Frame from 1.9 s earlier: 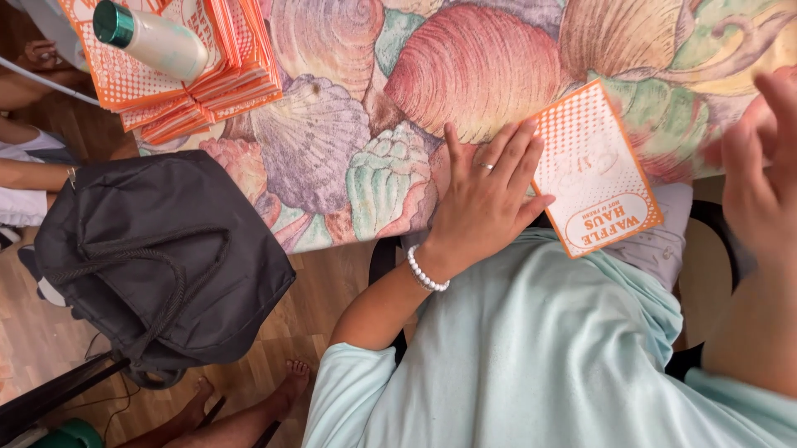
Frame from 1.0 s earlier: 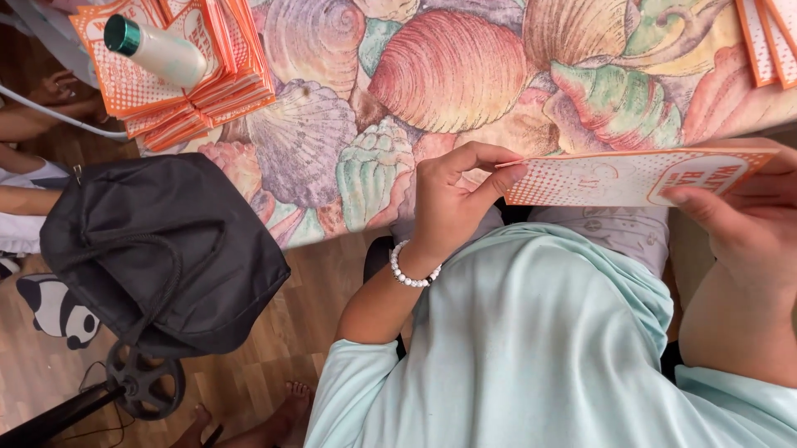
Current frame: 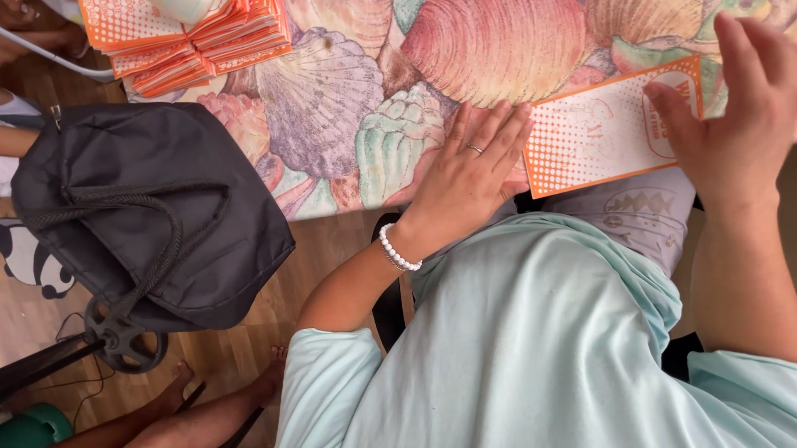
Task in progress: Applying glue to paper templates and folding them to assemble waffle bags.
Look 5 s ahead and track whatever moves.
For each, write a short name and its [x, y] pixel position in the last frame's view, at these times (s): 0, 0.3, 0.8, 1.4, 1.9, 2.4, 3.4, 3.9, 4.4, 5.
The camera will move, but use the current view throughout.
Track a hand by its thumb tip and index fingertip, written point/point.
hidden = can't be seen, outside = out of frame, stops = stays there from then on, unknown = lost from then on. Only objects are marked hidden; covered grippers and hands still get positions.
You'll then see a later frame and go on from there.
orange and white paper waffle bag: [613, 128] [614, 125] [611, 124] [611, 122] [613, 126] [616, 127] [609, 128] [613, 127] [614, 138] [610, 151]
left hand: [528, 184]/[532, 120] [525, 186]/[533, 118] [526, 186]/[532, 119] [527, 186]/[533, 118] [528, 188]/[533, 120] [527, 187]/[533, 120] [524, 184]/[532, 120] [524, 186]/[532, 122] [530, 193]/[536, 133] [532, 201]/[533, 139]
right hand: [659, 84]/[703, 25] [542, 157]/[544, 114] [565, 142]/[556, 108] [588, 128]/[571, 103] [657, 97]/[631, 72] [717, 77]/[681, 57] [622, 113]/[589, 77] [696, 77]/[660, 52] [763, 137]/[743, 164] [669, 149]/[665, 137]

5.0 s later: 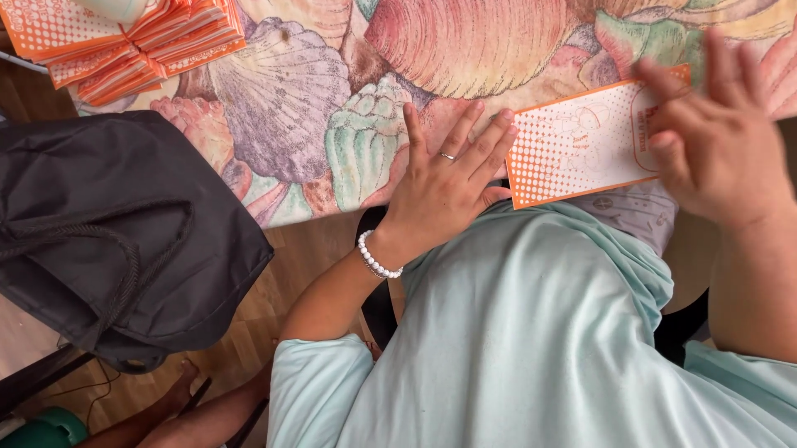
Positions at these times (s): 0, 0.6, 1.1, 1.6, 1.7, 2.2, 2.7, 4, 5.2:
orange and white paper waffle bag: [598, 139] [599, 133] [601, 139] [595, 142] [596, 143] [640, 185] [643, 217] [644, 196] [622, 211]
left hand: [518, 196]/[517, 128] [517, 195]/[521, 127] [518, 201]/[519, 129] [522, 204]/[518, 137] [525, 210]/[518, 143] [620, 205]/[594, 118] [657, 164]/[657, 158] [633, 182]/[632, 177] [598, 183]/[595, 185]
right hand: [660, 133]/[657, 117] [544, 183]/[544, 124] [640, 136]/[634, 100] [765, 128]/[745, 154] [728, 153]/[700, 171] [637, 208]/[650, 170] [652, 228]/[657, 205] [680, 153]/[687, 145] [759, 99]/[763, 117]

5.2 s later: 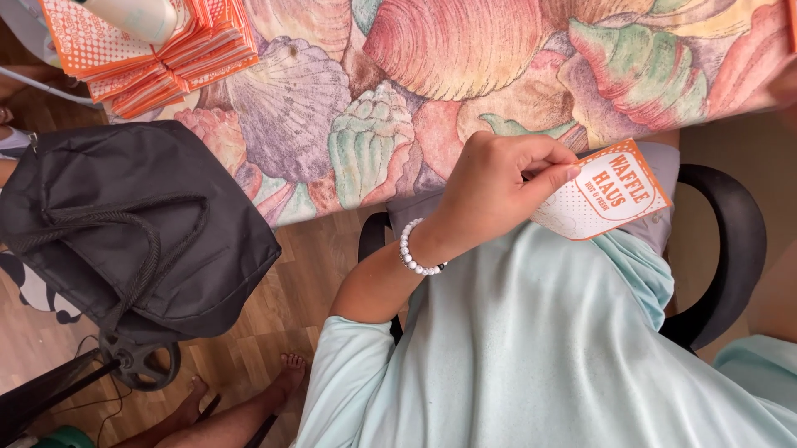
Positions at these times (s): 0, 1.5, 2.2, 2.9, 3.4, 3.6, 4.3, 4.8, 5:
orange and white paper waffle bag: [598, 193] [589, 193] [592, 194] [622, 180] [556, 194] [519, 143] [523, 139] stops
left hand: [573, 168]/[572, 171] [557, 164]/[556, 169] [566, 168]/[566, 170] [604, 145]/[608, 150] [564, 168]/[570, 129] [555, 122]/[559, 76] [555, 144]/[571, 118] [561, 147]/[575, 117] [559, 146]/[574, 125]
right hand: [731, 97]/[737, 113] [770, 122]/[719, 125] [662, 94]/[655, 116] [734, 93]/[744, 88] [583, 156]/[606, 122] [570, 104]/[594, 78] [598, 86]/[604, 76] [593, 97]/[594, 94] [596, 84]/[604, 75]

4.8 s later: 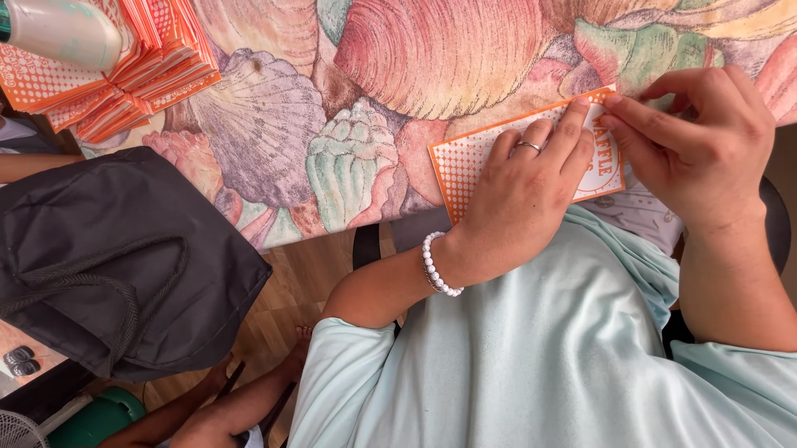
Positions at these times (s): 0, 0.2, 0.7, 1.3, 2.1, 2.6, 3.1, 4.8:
left hand: [566, 166]/[585, 132] [564, 167]/[583, 141] [563, 168]/[580, 148] [562, 168]/[581, 143] [563, 170]/[581, 147] [559, 170]/[578, 149] [557, 169]/[579, 147] [556, 167]/[587, 136]
right hand: [608, 105]/[610, 102] [614, 88]/[624, 77] [625, 72]/[638, 78] [602, 86]/[613, 78] [606, 85]/[609, 80] [610, 84]/[627, 87] [613, 86]/[635, 91] unknown

